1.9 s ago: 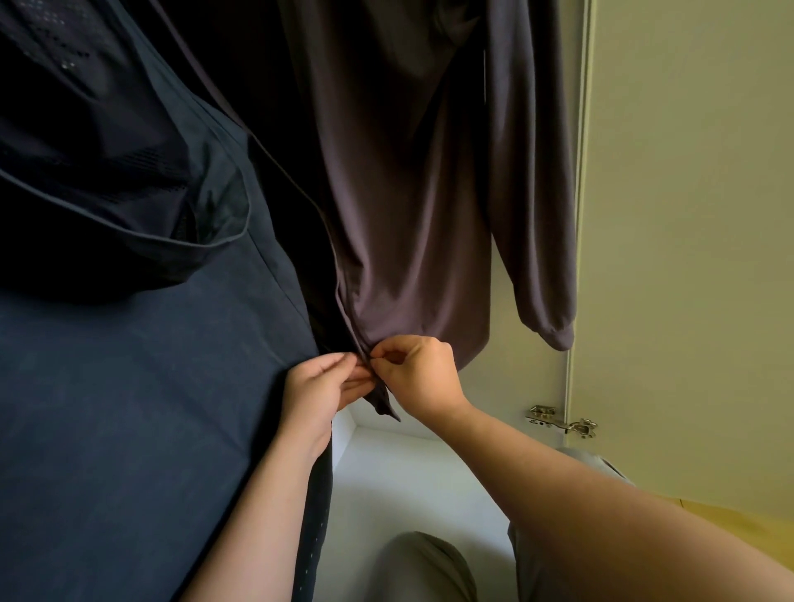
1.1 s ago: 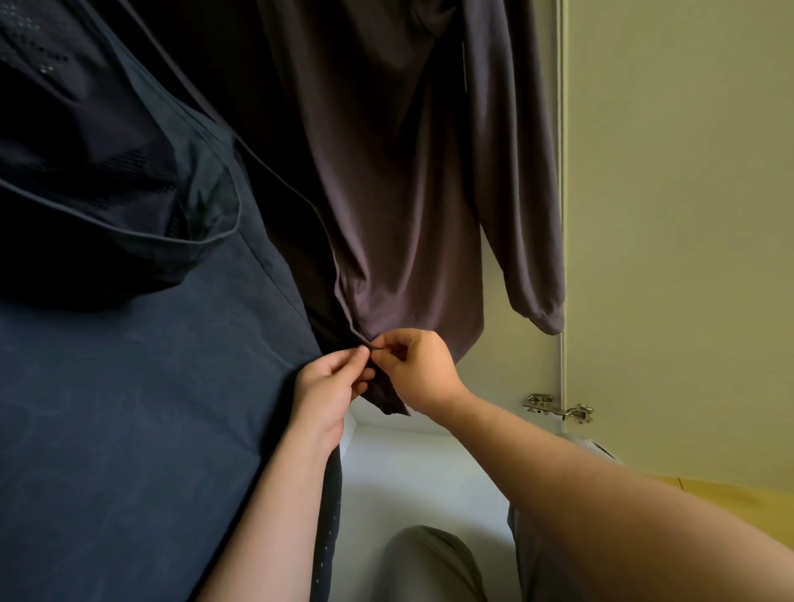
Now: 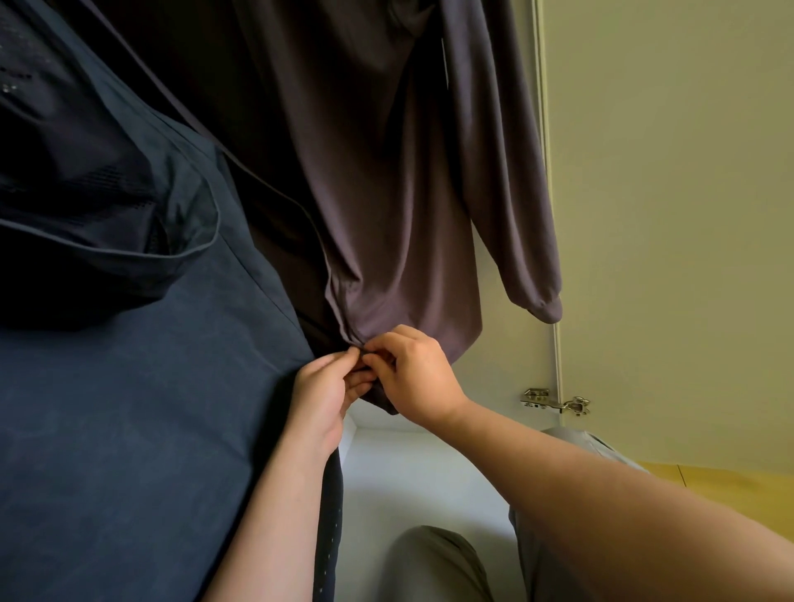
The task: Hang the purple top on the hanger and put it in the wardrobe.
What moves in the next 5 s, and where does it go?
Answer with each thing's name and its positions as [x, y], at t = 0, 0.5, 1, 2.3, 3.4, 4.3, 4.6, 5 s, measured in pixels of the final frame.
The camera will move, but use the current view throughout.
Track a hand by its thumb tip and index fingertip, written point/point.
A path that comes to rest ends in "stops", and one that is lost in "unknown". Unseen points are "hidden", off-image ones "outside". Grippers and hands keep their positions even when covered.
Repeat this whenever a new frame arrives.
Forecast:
left hand: [355, 350]/[371, 347] [356, 352]/[371, 347] [356, 354]/[363, 345] [363, 402]/[362, 391] [371, 407]/[376, 400] [369, 414]/[374, 405] [363, 402]/[374, 404] [372, 411]/[376, 405]
right hand: [369, 349]/[366, 345] [369, 350]/[364, 350] [379, 343]/[369, 357] [379, 389]/[394, 392] [382, 396]/[386, 395] [375, 400]/[381, 394] [378, 397]/[383, 392] [376, 404]/[379, 394]

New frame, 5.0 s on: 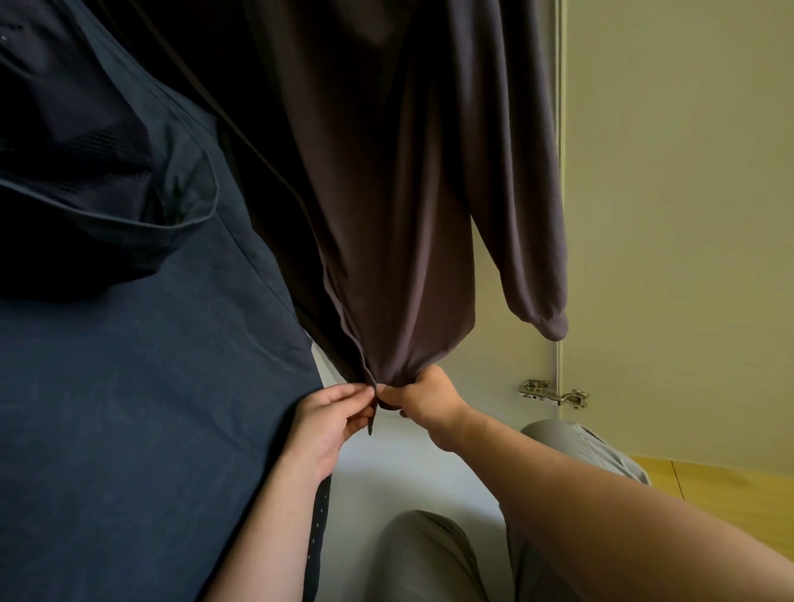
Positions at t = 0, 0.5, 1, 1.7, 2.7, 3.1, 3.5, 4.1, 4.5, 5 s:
purple button-up top: [375, 149] [371, 149] [370, 146] [360, 152] [347, 103] [363, 26] outside outside outside outside
left hand: [372, 394]/[376, 389] [355, 379]/[355, 374] [363, 377]/[370, 369] [364, 373]/[375, 371] outside outside outside outside outside outside
right hand: [376, 388]/[379, 378] [406, 359]/[438, 367] [370, 381]/[371, 372] [377, 371]/[372, 379] outside outside outside outside outside outside

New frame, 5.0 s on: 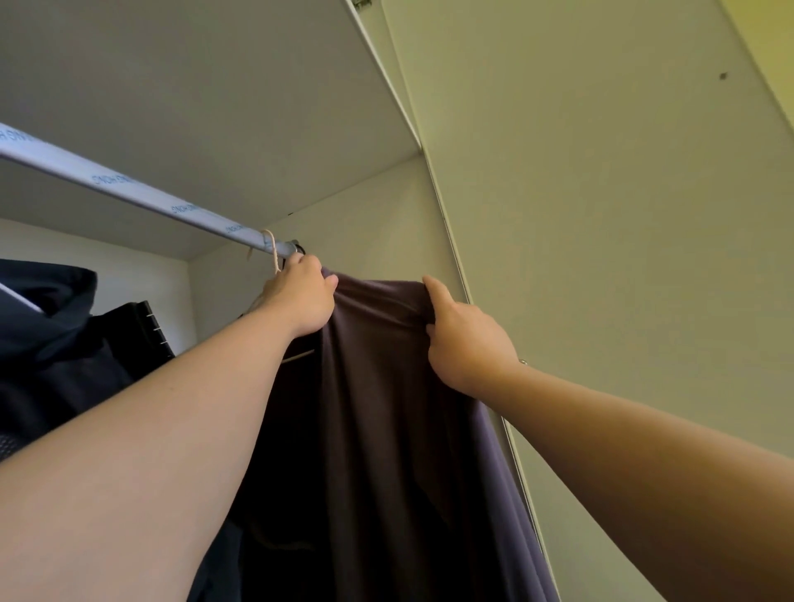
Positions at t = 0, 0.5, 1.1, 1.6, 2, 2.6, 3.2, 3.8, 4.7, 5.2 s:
purple button-up top: [378, 459] [386, 455] [344, 467] [331, 472] [349, 472] [363, 468] [331, 485] [312, 484] [285, 472] [250, 496]
peach wire hanger: [275, 269] [275, 269] [275, 269] [275, 269] [275, 269] [275, 269] [275, 269] [268, 286] [261, 285] [257, 284]
left hand: [330, 275]/[316, 277] [350, 312]/[370, 299] [333, 320]/[341, 317] [315, 317]/[307, 313] [327, 287]/[324, 301] [312, 297]/[321, 287] [214, 389]/[217, 386] [139, 420]/[138, 418] [121, 374]/[122, 360] unknown
right hand: [437, 329]/[423, 278] [439, 307]/[435, 294] [386, 298]/[397, 307] [371, 335]/[371, 315] [369, 342]/[387, 321] [401, 314]/[405, 333] [322, 376]/[319, 355] [252, 403]/[244, 360] [235, 366]/[234, 364] [168, 353]/[166, 367]

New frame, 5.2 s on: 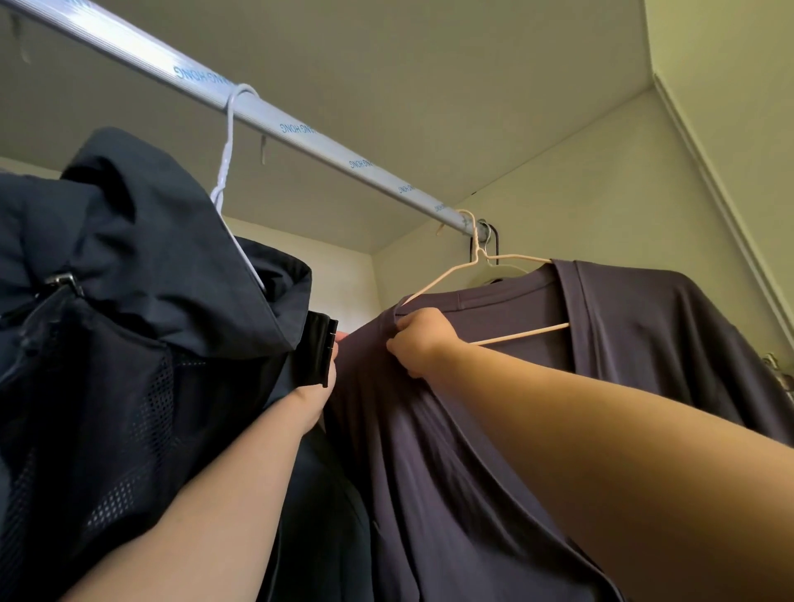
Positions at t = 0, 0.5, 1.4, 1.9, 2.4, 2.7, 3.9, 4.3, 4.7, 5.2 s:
purple button-up top: [496, 484] [503, 475] [505, 470] [520, 466] [514, 472] [526, 471] [528, 474] [552, 467] [565, 469] [568, 471]
right hand: [392, 333]/[391, 346] [411, 338]/[400, 335] [414, 300]/[386, 305] [404, 308]/[391, 315] [401, 309]/[403, 314] [409, 319]/[406, 318] [417, 309]/[407, 291] [557, 246]/[561, 232] [568, 257]/[566, 257] [580, 265]/[571, 262]

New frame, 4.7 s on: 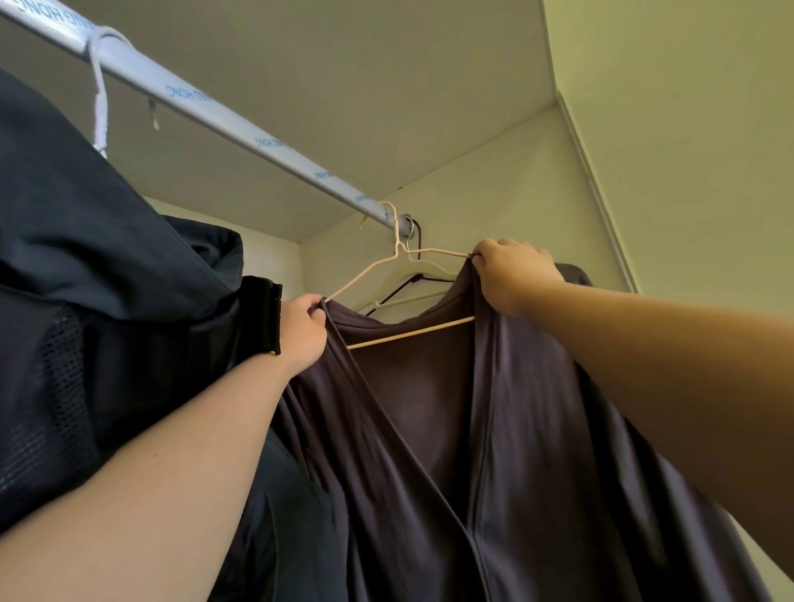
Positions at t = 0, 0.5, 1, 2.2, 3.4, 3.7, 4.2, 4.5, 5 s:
purple button-up top: [465, 453] [468, 455] [447, 455] [451, 462] [512, 516] [500, 483] [571, 380] [590, 328] [603, 300]
peach wire hanger: [399, 253] [400, 251] [393, 250] [392, 253] [415, 271] [407, 259] [409, 235] [414, 225] [412, 218]
left hand: [311, 305]/[318, 296] [306, 303]/[326, 303] [304, 282]/[317, 279] [299, 306]/[300, 303] [467, 283]/[457, 278] [437, 261]/[430, 274] [416, 252]/[427, 257] [435, 247]/[442, 244] [441, 246]/[442, 232]
right hand: [478, 255]/[478, 255] [488, 263]/[482, 260] [482, 264]/[476, 267] [503, 269]/[509, 274] [545, 296]/[539, 268] [543, 283]/[536, 300] [525, 275]/[520, 287] [565, 260]/[544, 268] [563, 256]/[548, 269]

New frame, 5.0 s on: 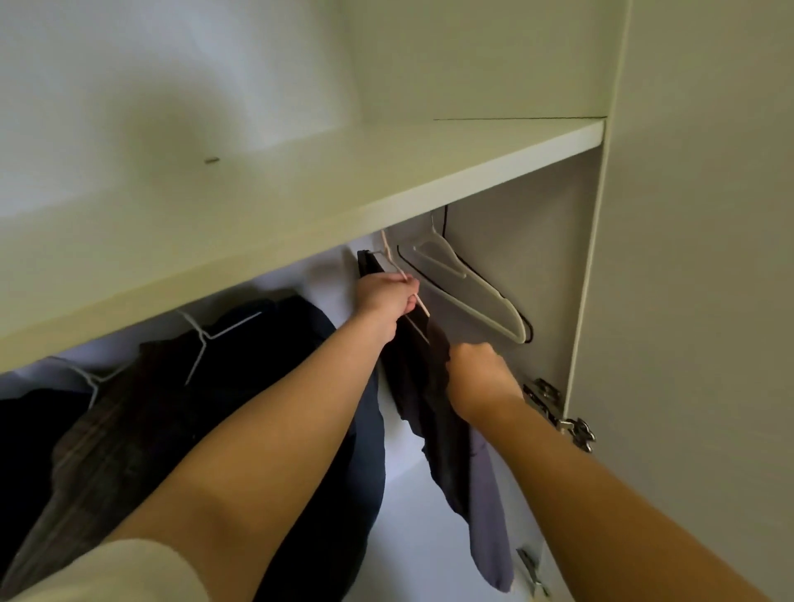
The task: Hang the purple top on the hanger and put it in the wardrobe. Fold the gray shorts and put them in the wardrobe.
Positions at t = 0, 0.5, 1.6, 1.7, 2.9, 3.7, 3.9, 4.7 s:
purple button-up top: [444, 428] [406, 480] hidden hidden hidden hidden hidden hidden
peach wire hanger: [393, 263] [328, 288] hidden hidden hidden hidden hidden hidden
left hand: [418, 287]/[416, 282] [348, 312]/[347, 308] unknown
right hand: [461, 375]/[454, 372] [384, 414]/[382, 406] unknown

